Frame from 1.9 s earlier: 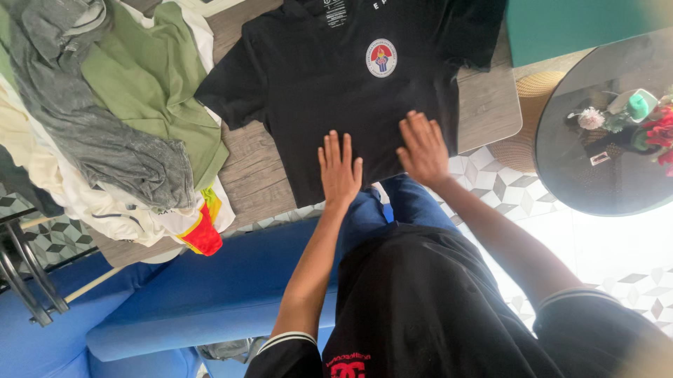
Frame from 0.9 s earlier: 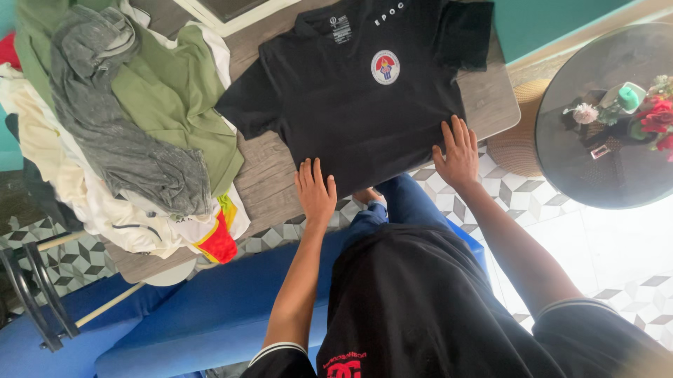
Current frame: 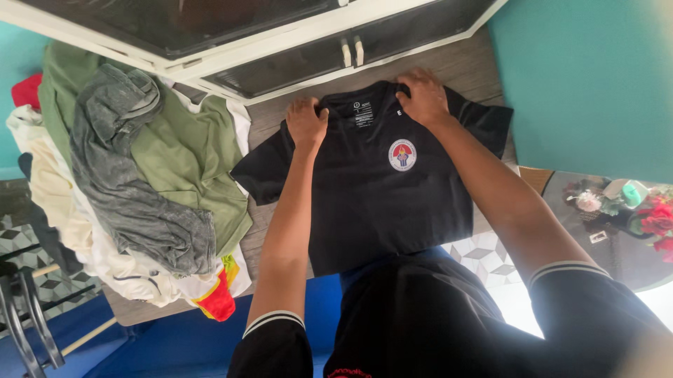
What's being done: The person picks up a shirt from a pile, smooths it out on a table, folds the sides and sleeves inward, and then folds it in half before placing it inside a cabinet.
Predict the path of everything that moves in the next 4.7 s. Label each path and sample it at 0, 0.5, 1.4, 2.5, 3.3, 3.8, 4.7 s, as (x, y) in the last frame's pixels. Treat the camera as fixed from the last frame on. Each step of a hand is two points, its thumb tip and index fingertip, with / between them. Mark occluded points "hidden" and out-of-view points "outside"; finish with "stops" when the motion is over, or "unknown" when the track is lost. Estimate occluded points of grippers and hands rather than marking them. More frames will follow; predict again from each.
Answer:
black printed t-shirt: (381, 168) (381, 164) (378, 172) (380, 173) (380, 182) (333, 195) (377, 235)
left hand: (326, 109)/(315, 100) (326, 102)/(314, 97) (350, 180)/(334, 156) (343, 238)/(334, 217) (350, 241)/(338, 221) (356, 209)/(346, 191) (357, 263)/(375, 244)
right hand: (399, 94)/(400, 81) (401, 83)/(403, 72) (389, 182)/(393, 152) (453, 219)/(468, 198) (452, 167)/(471, 149) (348, 250)/(346, 229) (415, 186)/(408, 188)

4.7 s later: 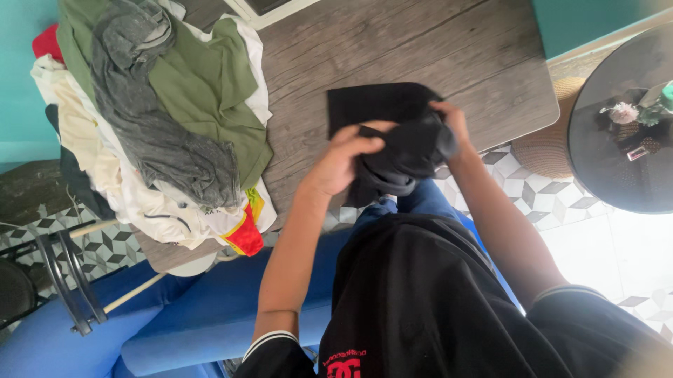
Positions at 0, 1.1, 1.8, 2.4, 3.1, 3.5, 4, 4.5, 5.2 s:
black printed t-shirt: (394, 142) (398, 57) (399, 62) (392, 87) (387, 88) (391, 96) (392, 102) (383, 101) (381, 98)
left hand: (377, 146)/(393, 129) (325, 90)/(309, 85) (394, 167)/(396, 173) (384, 177)/(386, 176) (396, 174)/(392, 167) (365, 178)/(364, 171) (359, 179)/(339, 156) (356, 175)/(344, 150) (350, 155)/(349, 156)
right hand: (431, 98)/(423, 104) (450, 101)/(451, 88) (404, 185)/(412, 179) (434, 169)/(448, 158) (410, 186)/(406, 176) (448, 177)/(451, 174) (474, 175)/(479, 161) (439, 172)/(437, 147) (462, 119)/(459, 108)

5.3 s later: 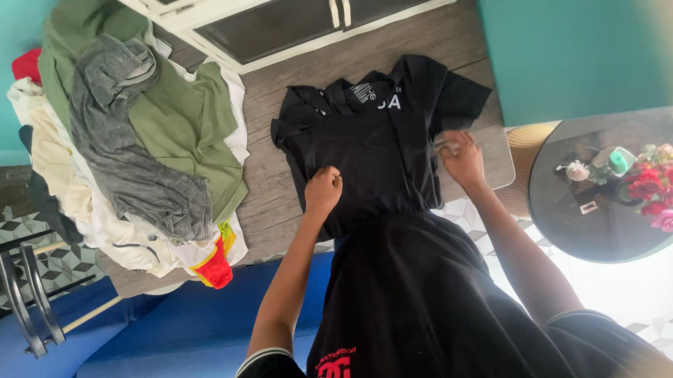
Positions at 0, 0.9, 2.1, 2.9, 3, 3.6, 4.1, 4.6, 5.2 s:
black printed t-shirt: (368, 142) (381, 133) (366, 133) (364, 133) (364, 131) (368, 128) (366, 133) (379, 142) (376, 144)
left hand: (340, 178)/(336, 176) (347, 101)/(338, 68) (257, 129)/(260, 141) (322, 173)/(287, 170) (323, 182)/(297, 171) (318, 188)/(303, 190) (308, 194)/(297, 198) (327, 223)/(324, 222) (310, 215)/(304, 210)
right hand: (445, 148)/(446, 136) (394, 71)/(392, 83) (411, 152)/(410, 129) (413, 151)/(412, 129) (413, 150)/(412, 128) (414, 148)/(413, 126) (412, 146)/(411, 124) (446, 220)/(456, 199) (460, 202)/(461, 210)

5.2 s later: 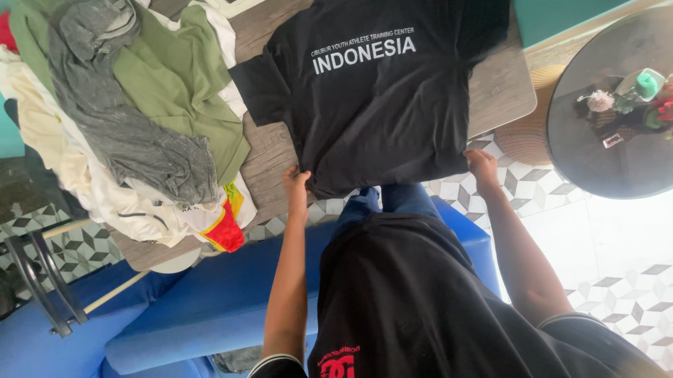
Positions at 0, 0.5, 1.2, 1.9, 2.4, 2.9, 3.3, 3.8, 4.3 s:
black printed t-shirt: (373, 89) (375, 85) (373, 98) (375, 68) (377, 64) (375, 65) (375, 66) (375, 71) (382, 64)
left hand: (307, 172)/(300, 167) (295, 169)/(301, 169) (304, 88)/(278, 76) (293, 37)/(262, 24) (317, 90)/(292, 69) (362, 113)/(344, 88) (335, 134)/(319, 112) (361, 162)/(348, 137) (338, 145)/(323, 124)
right hand: (465, 148)/(466, 158) (465, 142)/(462, 145) (434, 61)/(452, 32) (430, 12)/outside (406, 81)/(414, 48) (378, 114)/(383, 82) (444, 104)/(457, 75) (396, 139)/(402, 111) (402, 133)/(409, 105)

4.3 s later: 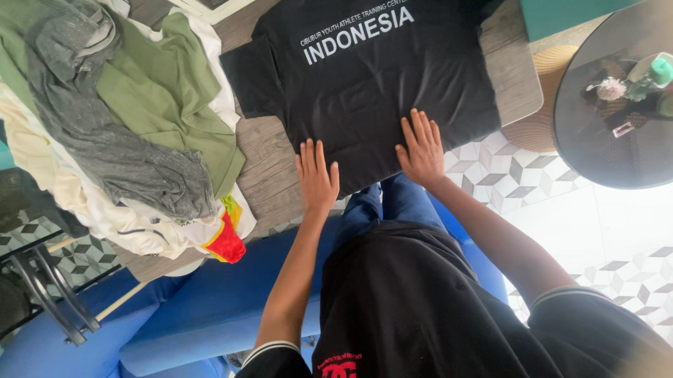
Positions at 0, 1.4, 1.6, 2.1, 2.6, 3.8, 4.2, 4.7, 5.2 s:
left hand: (335, 163)/(317, 143) (253, 90)/(243, 88) (238, 106)/(228, 103) (272, 118)/(259, 109) (257, 92)/(253, 88) (275, 86)/(240, 73) (304, 54)/(280, 31) (325, 88)/(303, 67) (334, 95)/(313, 73)
right hand: (399, 147)/(405, 118) (430, 25)/outside (430, 29)/outside (431, 28)/outside (431, 27)/outside (383, 28)/outside (383, 15)/outside (364, 84)/(362, 49) (390, 85)/(393, 50)

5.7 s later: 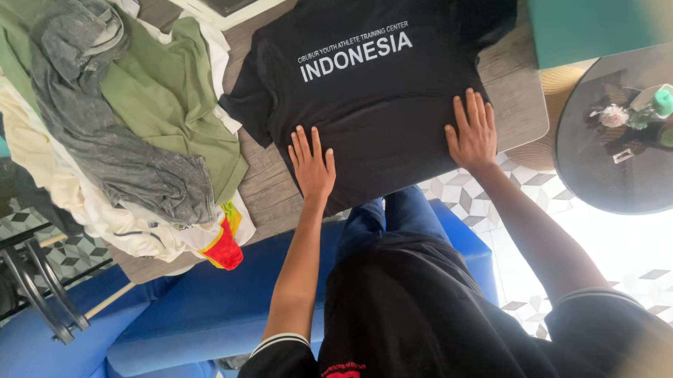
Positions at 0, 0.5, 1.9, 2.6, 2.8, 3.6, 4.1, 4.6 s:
black printed t-shirt: (373, 94) (369, 101) (365, 94) (378, 85) (382, 83) (377, 88) (380, 94) (376, 93)
left hand: (330, 148)/(313, 127) (355, 187)/(341, 164) (329, 177)/(312, 158) (361, 119)/(346, 96) (415, 71)/(405, 42) (471, 44)/(462, 48) (481, 30)/(446, 28) (432, 35)/(428, 27)
right hand: (446, 126)/(457, 96) (393, 177)/(394, 151) (454, 140)/(464, 115) (498, 68)/(495, 69) (513, 31)/(494, 46) (499, 46)/(507, 46) (463, 79)/(459, 58) (453, 92)/(452, 68)

